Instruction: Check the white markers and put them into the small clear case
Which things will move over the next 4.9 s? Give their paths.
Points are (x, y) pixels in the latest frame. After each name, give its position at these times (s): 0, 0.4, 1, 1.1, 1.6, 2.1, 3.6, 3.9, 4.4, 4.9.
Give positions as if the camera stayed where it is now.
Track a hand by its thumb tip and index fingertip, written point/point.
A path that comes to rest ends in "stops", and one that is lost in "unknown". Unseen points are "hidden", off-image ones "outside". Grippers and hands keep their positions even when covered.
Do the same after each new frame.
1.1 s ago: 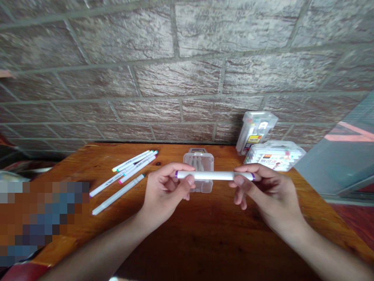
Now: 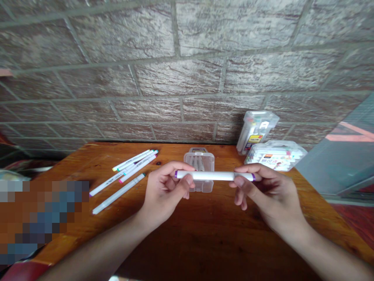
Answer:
left hand: (194, 174)/(194, 172) (201, 177)/(195, 174) (200, 178)/(195, 173) (198, 177)/(195, 173) (197, 176)/(195, 172) (196, 175)/(195, 172) (180, 164)/(192, 162) stops
right hand: (235, 180)/(234, 173) (232, 181)/(234, 174) (231, 179)/(233, 174) (232, 181)/(234, 174) (235, 178)/(234, 173) (236, 178)/(235, 174) (250, 165)/(238, 162) (252, 165)/(239, 161) (252, 165)/(239, 162) (254, 163)/(240, 162)

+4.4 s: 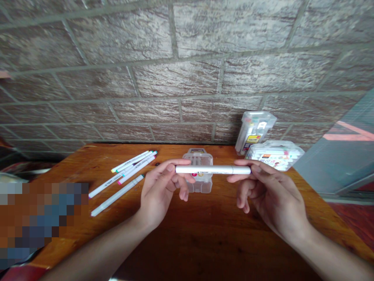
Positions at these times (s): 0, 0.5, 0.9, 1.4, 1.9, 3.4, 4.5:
white marker with purple ends: (213, 169) (214, 170) (214, 170) (213, 170) (214, 170) (214, 176) (214, 178)
left hand: (177, 165)/(190, 162) (176, 165)/(190, 163) (175, 165)/(189, 164) (174, 164)/(190, 163) (179, 168)/(191, 163) (196, 178)/(193, 171) (196, 176)/(192, 174)
right hand: (250, 165)/(237, 162) (251, 163)/(238, 162) (252, 163)/(237, 162) (252, 164)/(240, 165) (252, 162)/(239, 166) (233, 177)/(231, 172) (231, 181)/(230, 176)

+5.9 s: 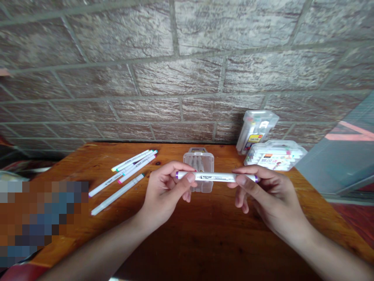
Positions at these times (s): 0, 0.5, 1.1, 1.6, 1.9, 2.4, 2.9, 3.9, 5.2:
white marker with purple ends: (217, 177) (217, 177) (216, 176) (216, 174) (215, 173) (214, 170) stops
left hand: (194, 175)/(195, 171) (195, 175)/(194, 172) (194, 174)/(194, 171) (189, 169)/(194, 167) (187, 167)/(194, 165) (181, 164)/(185, 165) (180, 163)/(187, 162) (177, 162)/(187, 160) (176, 163)/(186, 160)
right hand: (237, 177)/(234, 174) (235, 179)/(232, 174) (236, 176)/(231, 174) (240, 173)/(233, 169) (240, 173)/(237, 170) (245, 169)/(237, 167) (248, 166)/(238, 164) (254, 166)/(242, 163) (254, 164)/(241, 161)

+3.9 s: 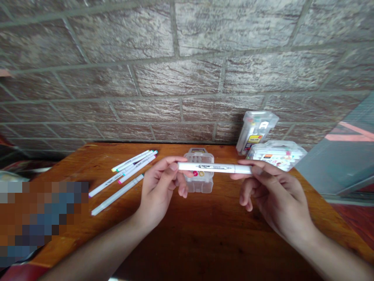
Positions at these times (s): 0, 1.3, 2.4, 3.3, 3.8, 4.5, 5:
white marker with purple ends: (214, 168) (215, 167) (213, 172) (218, 186) (240, 188) stops
left hand: (177, 163)/(187, 160) (176, 164)/(186, 160) (176, 166)/(186, 162) (218, 199)/(218, 186) (249, 209)/(251, 202) (252, 202)/(247, 191) (254, 201)/(246, 190)
right hand: (254, 167)/(242, 164) (254, 165)/(241, 161) (232, 179)/(231, 169) (226, 188)/(220, 181) (235, 175)/(234, 166) (230, 186)/(225, 179) (230, 187)/(226, 180)

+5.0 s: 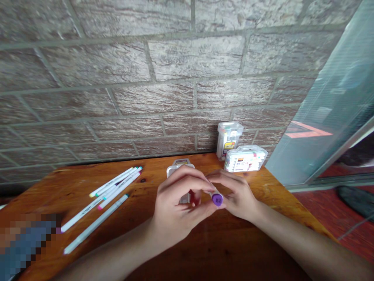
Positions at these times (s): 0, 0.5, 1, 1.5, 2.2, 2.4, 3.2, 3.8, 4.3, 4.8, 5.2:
white marker with purple ends: (214, 192) (214, 194) (214, 194) (209, 186) (191, 167) (170, 178) (188, 176) (193, 159) (187, 176) (188, 181) (187, 183)
left hand: (224, 201)/(216, 193) (223, 206)/(218, 197) (223, 203)/(217, 194) (211, 194)/(206, 186) (186, 173)/(186, 172) (183, 170)/(178, 180) (194, 181)/(185, 177) (190, 173)/(182, 168) (192, 178)/(188, 174) stops
right hand: (209, 192)/(205, 186) (209, 191)/(205, 187) (209, 191)/(206, 186) (210, 187)/(207, 181) (193, 176)/(196, 169) (162, 189)/(158, 187) (191, 184)/(169, 179) (199, 161)/(190, 153) (189, 184)/(165, 178) (191, 186)/(162, 185) (189, 187)/(159, 188)

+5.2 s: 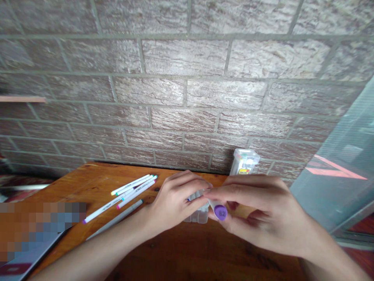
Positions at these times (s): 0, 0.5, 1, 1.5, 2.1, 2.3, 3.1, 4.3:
right hand: (217, 208)/(198, 204) (217, 208)/(199, 205) (217, 210)/(201, 210) (216, 210)/(208, 215) (217, 210)/(211, 214) (218, 209)/(209, 208) (220, 209)/(213, 205) (217, 210)/(219, 209)

